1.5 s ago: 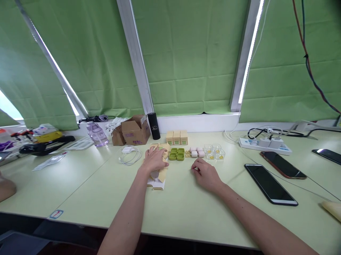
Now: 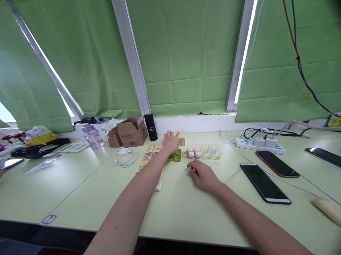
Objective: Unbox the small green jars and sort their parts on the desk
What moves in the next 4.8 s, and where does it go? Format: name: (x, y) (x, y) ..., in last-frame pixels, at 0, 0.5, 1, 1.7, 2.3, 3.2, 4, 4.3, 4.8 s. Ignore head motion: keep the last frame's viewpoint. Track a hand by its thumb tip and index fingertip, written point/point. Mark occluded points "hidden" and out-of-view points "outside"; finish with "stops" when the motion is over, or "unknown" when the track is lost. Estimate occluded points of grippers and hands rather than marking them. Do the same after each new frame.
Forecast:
small tan carton with green label: (182, 141) (182, 141) (182, 140) (189, 137) (187, 168) (187, 168) (188, 168) (188, 167) (186, 164)
left hand: (178, 144)/(179, 133) (179, 143)/(182, 139) (180, 143)/(183, 138) (185, 139)/(190, 131) (186, 173)/(189, 158) (179, 169)/(182, 158) (185, 171)/(183, 159) (188, 173)/(184, 160) (188, 170)/(182, 158)
right hand: (192, 172)/(188, 169) (194, 170)/(191, 172) (195, 169)/(189, 166) (200, 165)/(198, 164) (198, 168)/(197, 164) (197, 167)/(197, 165) (199, 165)/(195, 159) (200, 163)/(196, 157) (197, 162)/(196, 156)

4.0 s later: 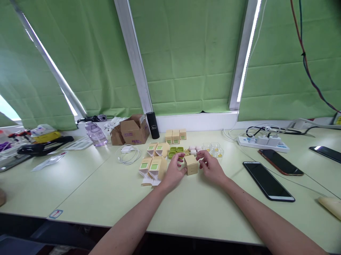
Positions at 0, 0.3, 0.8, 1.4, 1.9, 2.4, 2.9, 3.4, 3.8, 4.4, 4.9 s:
left hand: (187, 168)/(186, 156) (190, 170)/(186, 157) (191, 168)/(185, 156) (186, 165)/(190, 161) (186, 166)/(191, 162) (186, 167)/(191, 163) (189, 169)/(187, 159) (190, 170)/(188, 159) (189, 169)/(191, 158) (189, 169)/(190, 153) (188, 169)/(188, 152)
right hand: (202, 162)/(197, 156) (202, 161)/(199, 155) (199, 159)/(199, 153) (196, 166)/(195, 154) (196, 168)/(194, 156) (196, 169)/(195, 156) (198, 162)/(200, 151) (208, 156)/(202, 150) (210, 157)/(199, 151) (200, 165)/(197, 165) (199, 170)/(196, 168)

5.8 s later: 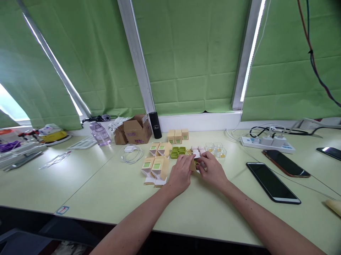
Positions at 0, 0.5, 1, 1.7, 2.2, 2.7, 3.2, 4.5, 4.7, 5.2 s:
small tan carton with green label: (192, 162) (191, 161) (188, 157) (184, 154) (185, 152) (188, 154) (195, 156) stops
small green jar: (196, 163) (196, 162) (205, 158) (207, 161) (204, 164) stops
clear plastic jar cover: hidden hidden (204, 162) (206, 166) (203, 168) hidden hidden hidden hidden (204, 169)
left hand: (189, 171)/(196, 155) (188, 169)/(194, 154) (186, 166)/(187, 149) (186, 157)/(177, 148) (182, 156)/(184, 150) (184, 156)/(186, 150) (187, 157)/(189, 150) (192, 162)/(189, 152) (192, 162)/(189, 152) (193, 167)/(189, 153)
right hand: (199, 165)/(196, 164) (201, 162)/(201, 163) (207, 151)/(210, 154) (207, 153)/(208, 156) (205, 157)/(205, 160) (199, 158)/(198, 155) (200, 156)/(198, 154) (197, 158)/(199, 151) (196, 159)/(198, 152) (199, 156)/(200, 151)

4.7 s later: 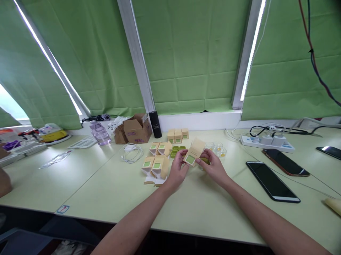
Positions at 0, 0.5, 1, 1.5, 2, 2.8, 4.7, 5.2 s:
small tan carton with green label: (193, 154) (194, 155) (195, 154) (195, 153) (195, 154) (193, 155) (200, 158) (202, 162)
left hand: (192, 161)/(189, 152) (193, 166)/(189, 152) (189, 161)/(186, 150) (191, 161)/(188, 153) (187, 158)/(188, 153) (191, 159)/(187, 152) (189, 162)/(192, 159) (186, 161)/(194, 162)

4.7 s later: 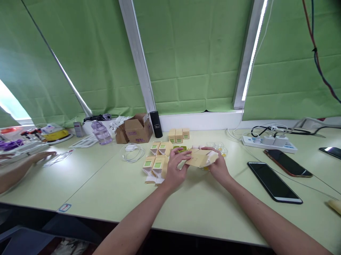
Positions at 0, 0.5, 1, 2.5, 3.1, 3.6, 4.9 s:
small tan carton with green label: (201, 158) (203, 162) (202, 158) (188, 149) (204, 129) (210, 134) (210, 135)
left hand: (190, 162)/(193, 159) (187, 161)/(195, 161) (188, 159)/(193, 158) (184, 152)/(184, 161) (184, 152)/(186, 155) (188, 155)/(189, 157) (191, 157)/(192, 159)

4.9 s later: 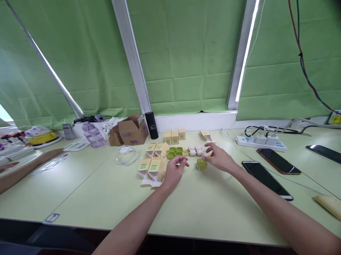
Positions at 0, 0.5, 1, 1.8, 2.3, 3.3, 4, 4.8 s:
small green jar: (202, 164) (196, 159) (196, 155) (195, 156) (193, 158) (191, 161) (180, 155) (179, 156)
clear plastic jar cover: (202, 169) (196, 164) (197, 160) (197, 159) (195, 160) (194, 162) (195, 157) (212, 146)
left hand: (187, 159)/(188, 161) (186, 158)/(186, 159) (185, 158)/(185, 159) (192, 154)/(190, 153) (189, 156)/(188, 156) (186, 159)/(188, 160) (178, 151)/(176, 155) (180, 153)/(178, 157)
right hand: (203, 156)/(204, 148) (195, 166)/(196, 158) (201, 155)/(199, 154) (196, 160)/(200, 150) (194, 164)/(197, 150) (192, 167)/(193, 153) (199, 164)/(196, 157) (219, 151)/(217, 152)

